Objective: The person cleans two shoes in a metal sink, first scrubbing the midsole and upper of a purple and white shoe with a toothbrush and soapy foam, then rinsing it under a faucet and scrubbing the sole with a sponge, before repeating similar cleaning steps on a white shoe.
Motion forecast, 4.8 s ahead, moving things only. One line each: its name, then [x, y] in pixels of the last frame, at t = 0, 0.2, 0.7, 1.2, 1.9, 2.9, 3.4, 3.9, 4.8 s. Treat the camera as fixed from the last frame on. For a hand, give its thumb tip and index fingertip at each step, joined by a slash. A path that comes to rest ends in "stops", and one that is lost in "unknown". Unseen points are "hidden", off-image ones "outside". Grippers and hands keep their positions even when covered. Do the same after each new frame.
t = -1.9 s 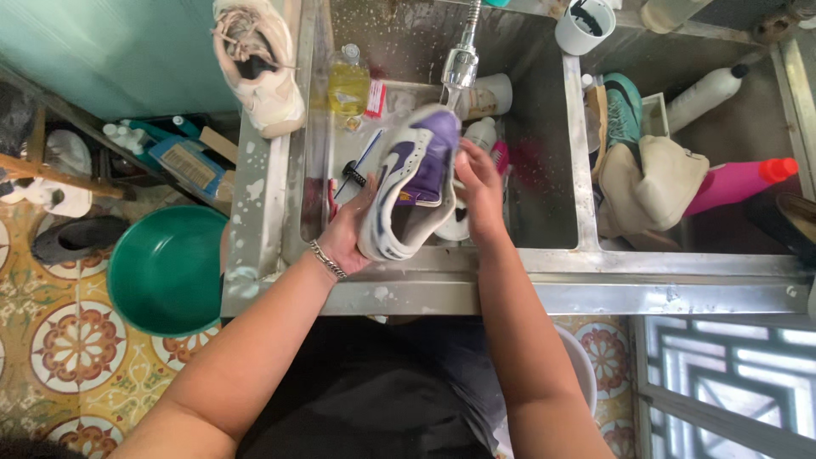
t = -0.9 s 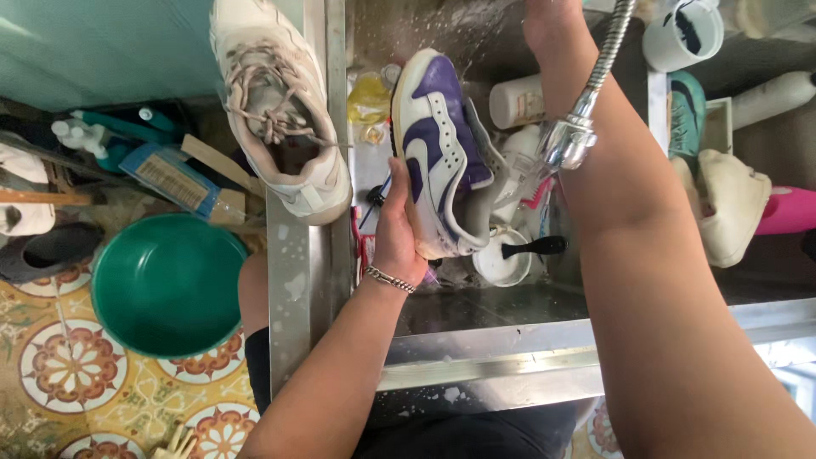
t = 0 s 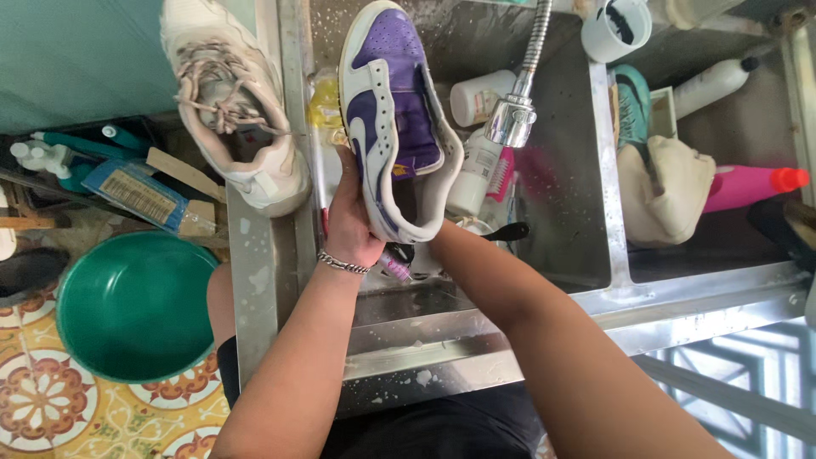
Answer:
purple and white sneaker: [396, 124] [410, 122] [419, 144] [429, 210] [434, 246] [437, 244] [445, 247] [446, 249] [429, 246]
yellow scrub brush: hidden hidden hidden [505, 275] [484, 258] [448, 294] [474, 284] [488, 277] [455, 288]
left hand: [345, 146]/[385, 133] [359, 151]/[391, 136] [369, 161]/[399, 148] [403, 204]/[400, 197] [415, 233]/[426, 232] [420, 231]/[436, 231] [427, 235]/[441, 235] [424, 234]/[439, 241] [408, 228]/[433, 236]
right hand: [439, 194]/[426, 192] [447, 218]/[439, 216] [457, 248]/[454, 245] [508, 296]/[499, 266] [488, 281]/[475, 272] [457, 295]/[445, 294] [466, 300]/[456, 301] [480, 304]/[468, 292] [469, 303]/[459, 286]

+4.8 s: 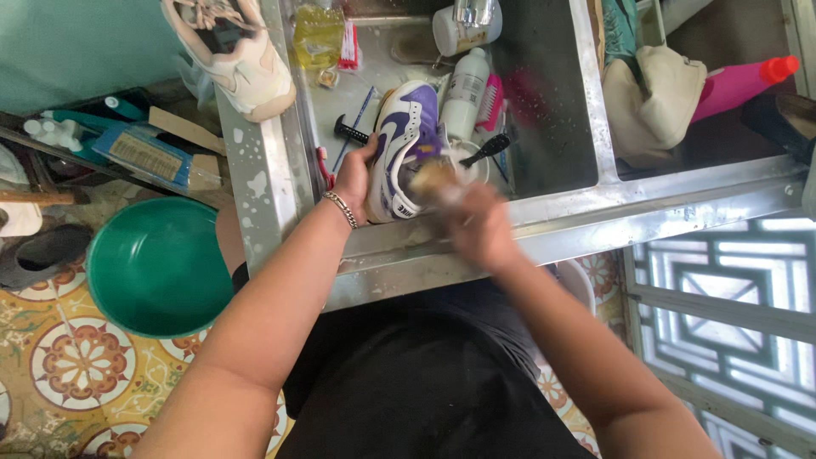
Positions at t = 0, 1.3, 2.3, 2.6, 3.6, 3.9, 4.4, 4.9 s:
purple and white sneaker: [405, 150] [395, 133] [413, 127] [388, 124] [412, 272] [424, 274] [429, 277] [433, 278]
yellow scrub brush: [431, 181] [423, 208] [438, 210] [486, 186] [440, 135] [454, 153] [403, 193] [415, 178]
left hand: [383, 131]/[409, 142] [366, 124]/[363, 117] [392, 150]/[390, 141] [366, 141]/[368, 135] [382, 268]/[394, 246] [385, 174]/[400, 164] [405, 176]/[413, 174] [422, 182]/[426, 170]
right hand: [446, 196]/[434, 177] [420, 209]/[410, 189] [426, 218]/[421, 209] [484, 203]/[476, 174] [443, 157]/[453, 125] [447, 181]/[453, 136] [396, 165]/[412, 168] [404, 162]/[419, 164]

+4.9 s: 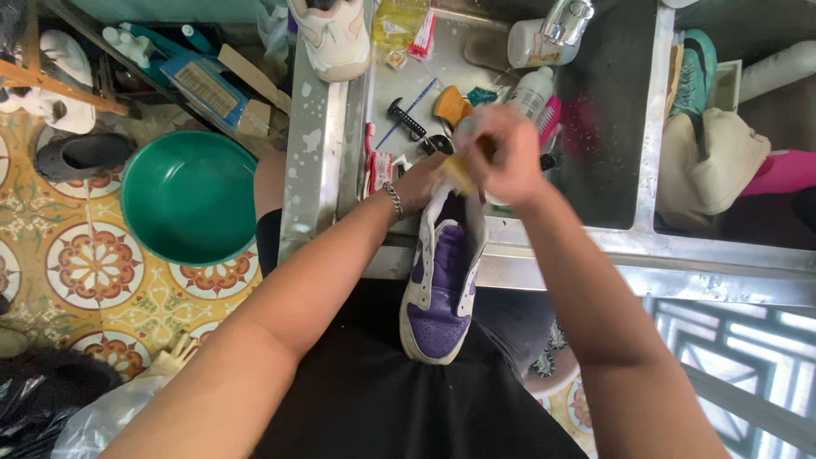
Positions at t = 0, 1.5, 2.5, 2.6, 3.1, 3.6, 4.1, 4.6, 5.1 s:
purple and white sneaker: [442, 274] [437, 272] [436, 272] [436, 270] [437, 272] [446, 277] [456, 255] stops
yellow scrub brush: [459, 168] [477, 172] [465, 201] [485, 185] [509, 163] [521, 178] [534, 195] [497, 238] [506, 215]
left hand: [458, 179]/[465, 169] [454, 185]/[466, 167] [454, 183]/[461, 178] [457, 191]/[460, 178] [454, 179]/[458, 175] [499, 246]/[469, 229] [486, 257]/[459, 265] [485, 258]/[470, 269] [483, 261]/[467, 271]
right hand: [453, 150]/[467, 157] [473, 152]/[483, 164] [470, 169]/[485, 182] [487, 165]/[500, 180] [516, 140]/[523, 159] [476, 182]/[484, 181] [565, 187]/[531, 184] [514, 193]/[520, 218] [512, 190]/[520, 211]

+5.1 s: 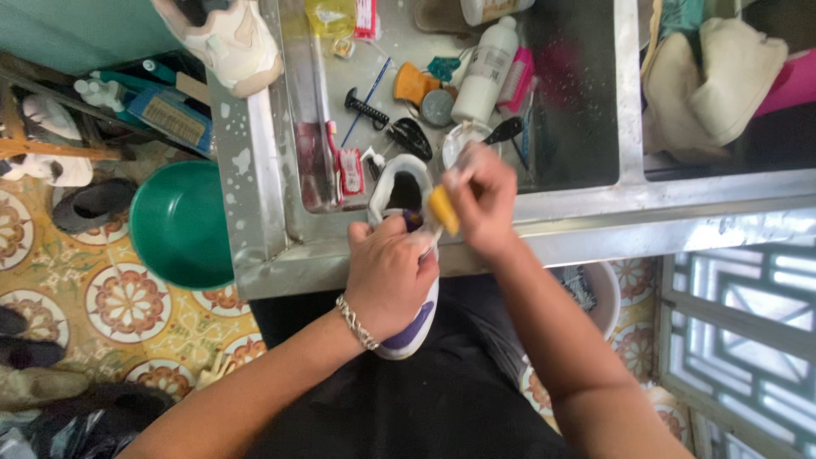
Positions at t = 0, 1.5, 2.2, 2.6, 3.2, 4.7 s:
purple and white sneaker: [404, 255] [405, 252] [404, 254] [410, 253] [408, 254] [424, 235]
yellow scrub brush: [445, 207] [444, 215] [429, 244] [456, 190] [470, 145] [499, 152]
left hand: [435, 257]/[420, 270] [431, 254]/[422, 266] [431, 253]/[424, 263] [433, 250]/[424, 261] [434, 253]/[421, 256] [419, 204]/[416, 187]
right hand: [445, 179]/[461, 199] [433, 190]/[454, 209] [432, 184]/[454, 211] [449, 166]/[470, 197] [472, 132]/[486, 140] [523, 136]/[501, 136]

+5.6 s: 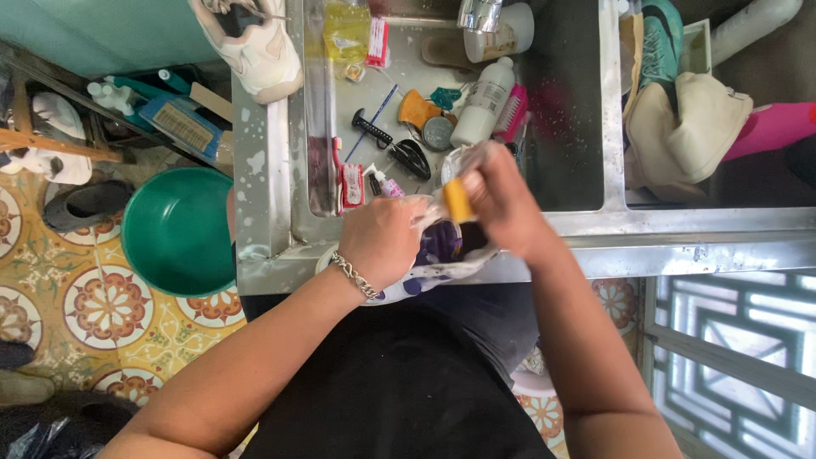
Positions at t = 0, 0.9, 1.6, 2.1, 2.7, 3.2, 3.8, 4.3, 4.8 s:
purple and white sneaker: [427, 245] [392, 155] [382, 147] [382, 147] [382, 147] [410, 137] [467, 130] [475, 123] [478, 131]
yellow scrub brush: [455, 199] [462, 166] [462, 166] hidden hidden hidden hidden hidden hidden
left hand: [414, 227]/[414, 229] [383, 114]/[372, 107] [465, 72]/[467, 78] [466, 96]/[457, 100] [418, 132]/[406, 105] [422, 111]/[403, 107] [457, 51]/[451, 86] [444, 95]/[438, 108] [444, 104]/[436, 100]
right hand: [458, 188]/[460, 186] [491, 97]/[496, 76] outside [443, 100]/[438, 109] [431, 65]/[416, 80] [443, 141]/[463, 123] [481, 144]/[475, 126] [514, 135]/[475, 129] [518, 142]/[483, 134]

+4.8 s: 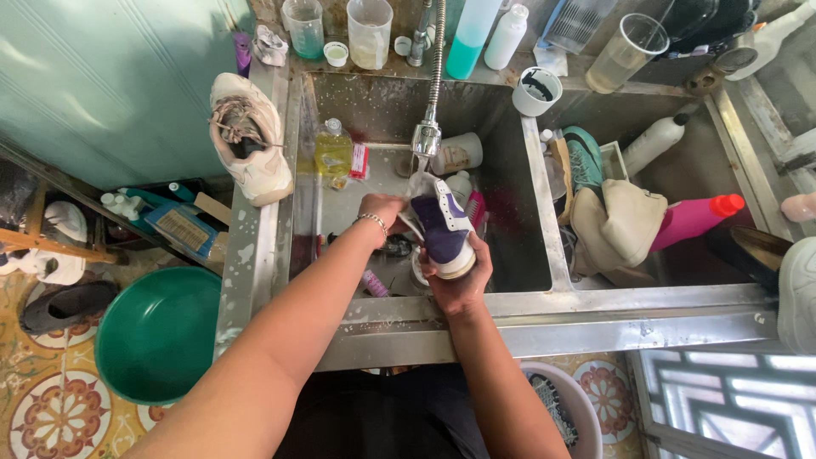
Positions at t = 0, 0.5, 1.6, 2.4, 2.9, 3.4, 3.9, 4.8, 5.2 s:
purple and white sneaker: [440, 224] [444, 226] [446, 225] [441, 226] [419, 207] [418, 202] [421, 199] [409, 185] [393, 199]
left hand: [412, 203]/[406, 201] [406, 200]/[420, 176] [416, 199]/[416, 185] [415, 177]/[414, 181] [409, 195]/[412, 196] [415, 174]/[402, 173] [429, 223]/[431, 217] [389, 184]/[375, 174] [376, 164]/[353, 155]
right hand: [471, 231]/[442, 225] [482, 235]/[437, 224] [483, 238]/[439, 219] [478, 237]/[432, 222] [403, 254]/[438, 204] [442, 202]/[420, 202] [447, 201]/[419, 201] [433, 210]/[410, 201] [429, 213]/[394, 214]

